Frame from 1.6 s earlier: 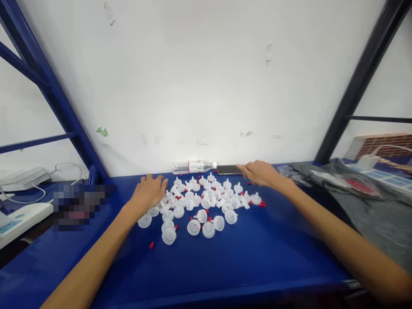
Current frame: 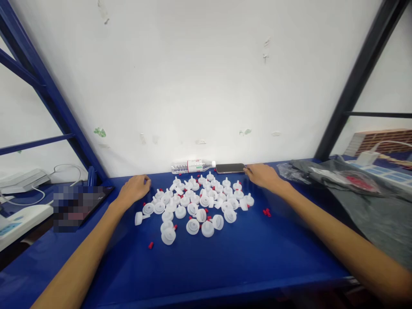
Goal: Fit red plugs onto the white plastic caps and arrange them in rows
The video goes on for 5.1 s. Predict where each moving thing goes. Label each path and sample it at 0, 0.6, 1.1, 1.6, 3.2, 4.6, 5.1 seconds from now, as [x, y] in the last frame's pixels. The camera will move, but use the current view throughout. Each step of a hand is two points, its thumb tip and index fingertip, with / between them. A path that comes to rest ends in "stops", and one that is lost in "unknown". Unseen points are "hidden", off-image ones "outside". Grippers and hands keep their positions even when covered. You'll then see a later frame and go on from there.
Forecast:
left hand: [150, 182]/[149, 183] [162, 183]/[162, 187] [139, 188]/[134, 191] unknown
right hand: [245, 169]/[248, 174] [236, 173]/[235, 179] [225, 170]/[216, 169] [219, 170]/[214, 172] [176, 175]/[177, 174] [222, 200]/[215, 191] [219, 229]/[204, 204]

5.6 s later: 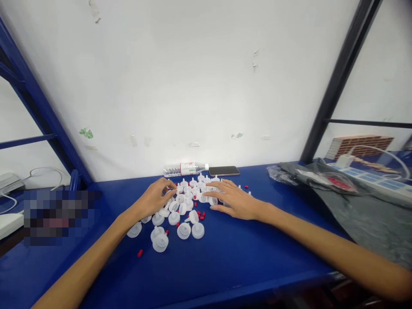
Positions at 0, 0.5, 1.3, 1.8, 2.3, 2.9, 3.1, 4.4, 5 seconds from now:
white plastic cap: hidden hidden hidden hidden hidden hidden hidden [181, 188] [201, 203]
left hand: [178, 190]/[176, 192] [177, 186]/[174, 188] [180, 188]/[182, 187] [192, 198]/[193, 201] [188, 191]/[190, 192] [183, 187]/[186, 172] [184, 187]/[187, 175] [185, 191]/[188, 170] [204, 211]/[210, 184]
right hand: [213, 209]/[202, 197] [220, 189]/[213, 185] [212, 208]/[203, 201] [212, 207]/[204, 202] [213, 205]/[206, 203] [215, 204]/[213, 203] [221, 203]/[223, 207] [215, 195]/[210, 193] [210, 199]/[210, 198]

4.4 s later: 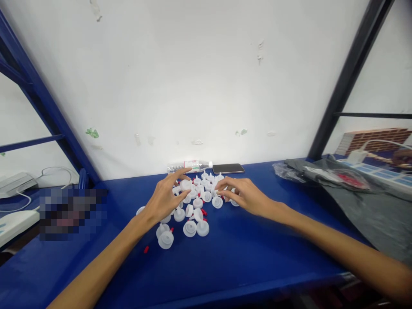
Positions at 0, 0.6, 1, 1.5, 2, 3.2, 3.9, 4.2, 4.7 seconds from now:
white plastic cap: [185, 185] [205, 200] [207, 203] [192, 189] [145, 179] [151, 187] stops
white plastic cap: [203, 228] [203, 228] [203, 228] [203, 228] [203, 228] [203, 228] [206, 217] [208, 210] [209, 213]
small red plug: hidden hidden hidden [196, 181] [148, 173] hidden hidden [150, 183] [150, 183]
left hand: [189, 189]/[191, 168] [209, 209]/[214, 181] [211, 212]/[217, 185] [200, 194]/[197, 178] [155, 181]/[149, 174] [159, 191]/[160, 191] [183, 180]/[185, 179] [202, 191]/[204, 194] [211, 203]/[214, 205]
right hand: [219, 192]/[215, 191] [215, 196]/[214, 195] [213, 198]/[212, 194] [216, 195]/[220, 184] [217, 191]/[216, 190] [217, 199]/[212, 197] [207, 213]/[208, 212] [207, 206]/[210, 201] [207, 209]/[215, 200]

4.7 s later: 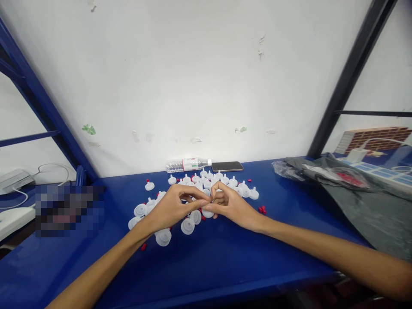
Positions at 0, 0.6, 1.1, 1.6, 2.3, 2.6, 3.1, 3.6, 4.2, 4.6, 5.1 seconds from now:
white plastic cap: [207, 211] [154, 198] [127, 191] stops
white plastic cap: [216, 200] [216, 200] [216, 200] [216, 200] [213, 196] [211, 205] [211, 206] [211, 205] [210, 210] [209, 214] [208, 224]
left hand: [209, 201]/[212, 203] [186, 178]/[185, 177] [130, 184]/[126, 186] [133, 192]/[129, 191] [154, 218]/[153, 214] [169, 241]/[168, 232] [175, 242]/[180, 224] [171, 242]/[175, 229] [151, 244]/[148, 228] [145, 241]/[146, 240] [202, 215]/[205, 214]
right hand: [205, 208]/[213, 199] [211, 191]/[212, 190] [215, 193]/[213, 188] [215, 205]/[215, 195] [214, 202]/[208, 193] [211, 210]/[205, 201] [211, 210]/[205, 201] [211, 210]/[205, 201] [212, 217]/[205, 206] [211, 223]/[208, 212] [212, 233]/[209, 221]

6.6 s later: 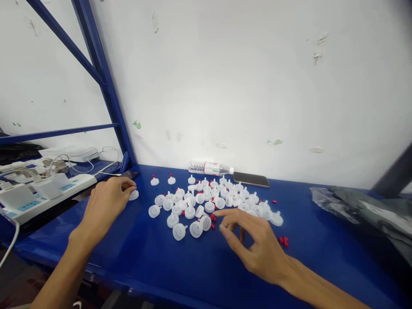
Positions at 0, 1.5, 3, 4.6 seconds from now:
white plastic cap: [154, 211] [152, 210] [212, 232] [150, 202]
small red plug: [213, 226] [213, 226] [217, 222] [148, 194]
left hand: [135, 184]/[138, 187] [157, 208]/[154, 206] [215, 239]/[216, 230] [150, 202]/[147, 195]
right hand: [226, 230]/[224, 233] [221, 230]/[212, 221] [216, 225]/[215, 223] [227, 207]/[224, 203]

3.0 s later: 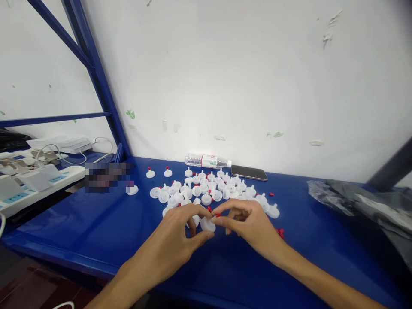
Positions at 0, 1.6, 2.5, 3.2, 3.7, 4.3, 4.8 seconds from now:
white plastic cap: [207, 225] [144, 194] stops
white plastic cap: [155, 193] [155, 193] [188, 203] [217, 209] [217, 210] [216, 211] [213, 222]
small red plug: [213, 215] [142, 187] stops
small red plug: hidden hidden hidden [159, 188] hidden hidden [208, 214]
left hand: [211, 232]/[212, 223] [144, 195]/[142, 188] [184, 201]/[184, 200] [154, 183]/[160, 178] [155, 191]/[161, 193] [156, 188]/[159, 190] [206, 212]/[210, 216]
right hand: [212, 219]/[211, 216] [224, 200]/[220, 196] [217, 208]/[209, 202] [213, 212]/[212, 206] [212, 214]/[212, 209] [212, 216]/[210, 206] [209, 232]/[209, 198]

